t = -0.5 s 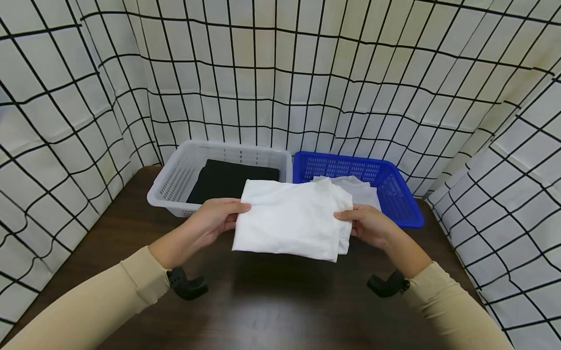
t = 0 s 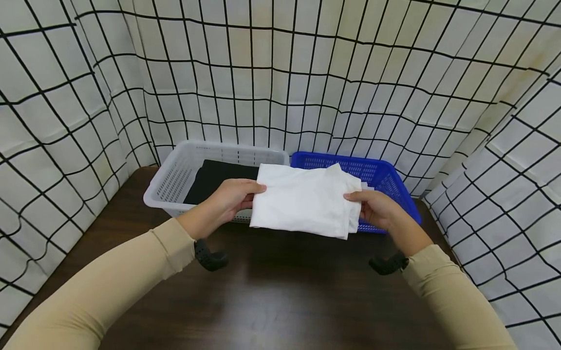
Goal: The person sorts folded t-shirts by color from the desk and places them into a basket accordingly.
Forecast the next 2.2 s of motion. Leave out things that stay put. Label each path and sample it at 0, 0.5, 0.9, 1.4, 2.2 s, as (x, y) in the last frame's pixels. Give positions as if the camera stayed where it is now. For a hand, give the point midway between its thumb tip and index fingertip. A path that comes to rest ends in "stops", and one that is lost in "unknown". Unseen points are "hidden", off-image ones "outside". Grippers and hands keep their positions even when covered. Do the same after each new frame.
folded white t-shirt: (305, 200) (319, 185) (325, 170) (334, 164) (342, 172)
left hand: (255, 187) (269, 170) (276, 153) (286, 149) (298, 161)
right hand: (333, 194) (344, 180) (350, 170) (356, 163) (361, 167)

